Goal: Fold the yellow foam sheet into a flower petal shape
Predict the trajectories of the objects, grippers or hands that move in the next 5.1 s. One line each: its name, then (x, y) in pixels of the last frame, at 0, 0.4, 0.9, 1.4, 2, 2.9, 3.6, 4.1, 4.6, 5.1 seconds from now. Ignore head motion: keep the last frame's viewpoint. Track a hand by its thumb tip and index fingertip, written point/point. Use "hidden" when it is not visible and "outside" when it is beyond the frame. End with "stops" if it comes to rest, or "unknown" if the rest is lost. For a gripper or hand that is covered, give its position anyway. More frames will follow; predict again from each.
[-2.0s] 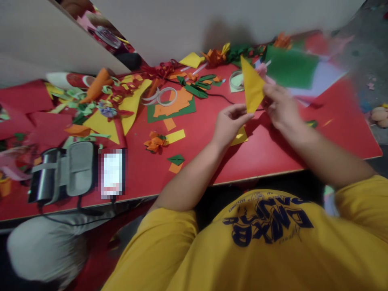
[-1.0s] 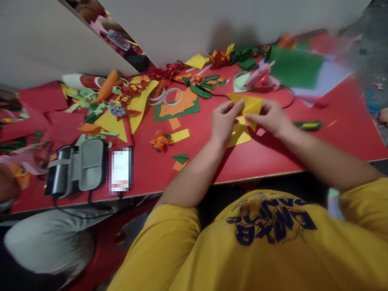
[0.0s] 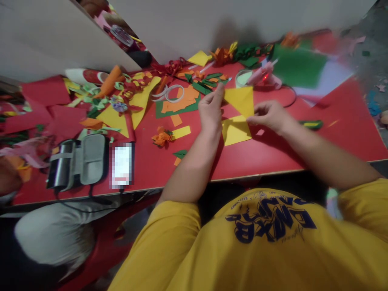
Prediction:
yellow foam sheet: (242, 100) (242, 98) (249, 105) (252, 102) (252, 96) (254, 98) (253, 98) (249, 96) (252, 99) (253, 99)
left hand: (222, 79)/(222, 99) (221, 79)/(219, 98) (235, 84)/(232, 103) (259, 103)/(252, 110) (246, 94)/(239, 94) (248, 102)/(244, 99) (247, 113)/(247, 92) (249, 98)/(245, 98) (256, 100)/(249, 103) (256, 101)/(250, 102)
right hand: (240, 124)/(248, 117) (241, 121)/(249, 116) (248, 99)/(258, 104) (253, 97)/(263, 104) (250, 100)/(264, 105) (251, 104)/(257, 93) (260, 99)/(260, 90) (261, 87)/(255, 93) (254, 91)/(263, 95) (256, 93)/(266, 95)

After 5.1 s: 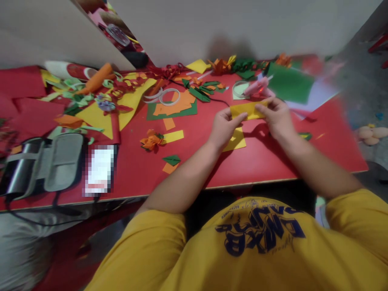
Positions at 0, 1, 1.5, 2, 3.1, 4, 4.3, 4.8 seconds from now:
yellow foam sheet: (249, 110) (249, 109) (245, 110) (241, 108) (239, 107) (249, 117) stops
left hand: (252, 112)/(245, 112) (249, 112)/(244, 114) (248, 119)/(240, 121) (240, 117)/(235, 118) (244, 105)/(245, 107) (248, 113)/(242, 104) (248, 113)/(244, 113) (252, 121)/(245, 114)
right hand: (252, 105)/(261, 107) (245, 118)/(250, 111) (244, 117)/(251, 115) (255, 105)/(260, 100) (241, 120)/(251, 120) (248, 115)/(254, 109) (249, 115)/(255, 107) (253, 114)/(257, 110)

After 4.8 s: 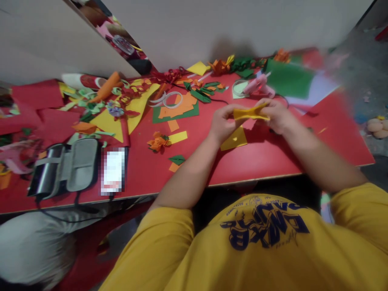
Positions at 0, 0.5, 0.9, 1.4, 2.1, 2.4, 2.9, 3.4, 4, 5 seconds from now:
yellow foam sheet: (250, 113) (247, 107) (247, 107) (247, 106) (248, 106) (249, 106) (248, 107) (246, 106) (247, 110) (246, 111)
left hand: (251, 118)/(245, 112) (248, 110)/(242, 108) (250, 111)/(244, 107) (251, 113)/(245, 109) (250, 115)/(245, 109) (251, 114)/(246, 110) (253, 115)/(246, 112) (246, 116)/(241, 108) (238, 99)/(244, 107) (246, 112)/(244, 110)
right hand: (252, 111)/(256, 108) (248, 107)/(254, 106) (250, 107)/(254, 105) (251, 104)/(254, 106) (252, 102)/(256, 105) (248, 109)/(252, 106) (245, 119)/(249, 107) (248, 117)/(258, 110) (250, 116)/(253, 116) (251, 111)/(256, 110)

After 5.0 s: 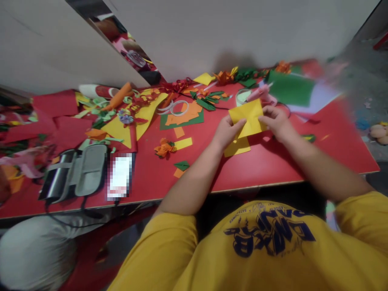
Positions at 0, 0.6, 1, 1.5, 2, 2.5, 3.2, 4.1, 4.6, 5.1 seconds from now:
yellow foam sheet: (249, 118) (252, 115) (257, 112) (255, 111) (252, 115) (254, 112) (253, 117) (253, 112) (251, 116) (253, 113)
left hand: (249, 119)/(247, 117) (244, 116)/(243, 115) (244, 120)/(244, 103) (244, 117)/(243, 105) (245, 117)/(245, 114) (246, 118)/(245, 115) (247, 119)/(246, 117) (249, 128)/(250, 105) (251, 124)/(247, 101) (247, 119)/(247, 114)
right hand: (254, 119)/(259, 118) (256, 115)/(260, 113) (265, 115)/(260, 118) (263, 116)/(259, 110) (252, 121)/(254, 115) (255, 114)/(258, 112) (254, 116)/(255, 114) (249, 126)/(251, 112) (251, 126)/(252, 111) (252, 120)/(260, 101)

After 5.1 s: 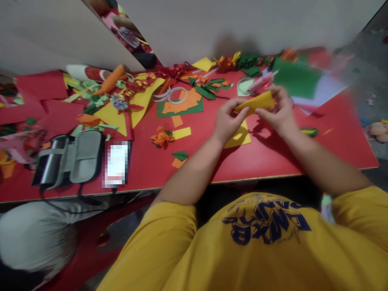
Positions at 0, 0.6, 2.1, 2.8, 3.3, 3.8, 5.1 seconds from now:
yellow foam sheet: (256, 103) (252, 107) (256, 105) (254, 102) (253, 107) (247, 110) (249, 117)
left hand: (250, 108)/(249, 104) (250, 107)/(246, 108) (253, 111)/(251, 108) (250, 109)/(249, 104) (249, 112)/(249, 105) (254, 112)/(251, 108) (252, 108)/(250, 112)
right hand: (254, 111)/(263, 91) (258, 105)/(258, 99) (253, 114)/(250, 110) (253, 112)/(252, 109) (253, 111)/(254, 103) (253, 109)/(256, 111) (251, 117)/(257, 116)

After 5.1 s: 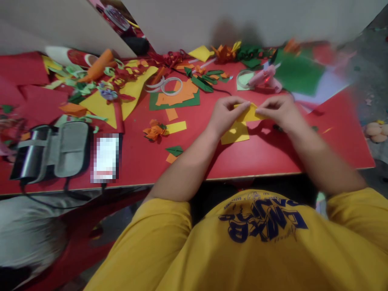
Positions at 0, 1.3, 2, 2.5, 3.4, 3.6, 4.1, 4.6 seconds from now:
yellow foam sheet: (249, 113) (253, 104) (252, 103) (252, 107) (253, 110) (253, 110) (254, 104) (252, 105)
left hand: (251, 103)/(249, 108) (257, 112)/(250, 107) (253, 111)/(250, 107) (255, 112)/(251, 108) (257, 106)/(254, 109) (257, 106)/(254, 109) (255, 104)/(247, 109) (252, 103)/(244, 110)
right hand: (250, 113)/(257, 113) (250, 106)/(253, 106) (251, 107)/(253, 107) (250, 108)/(254, 110) (247, 110)/(255, 111) (247, 111)/(256, 112) (252, 106)/(260, 105) (253, 104)/(260, 105)

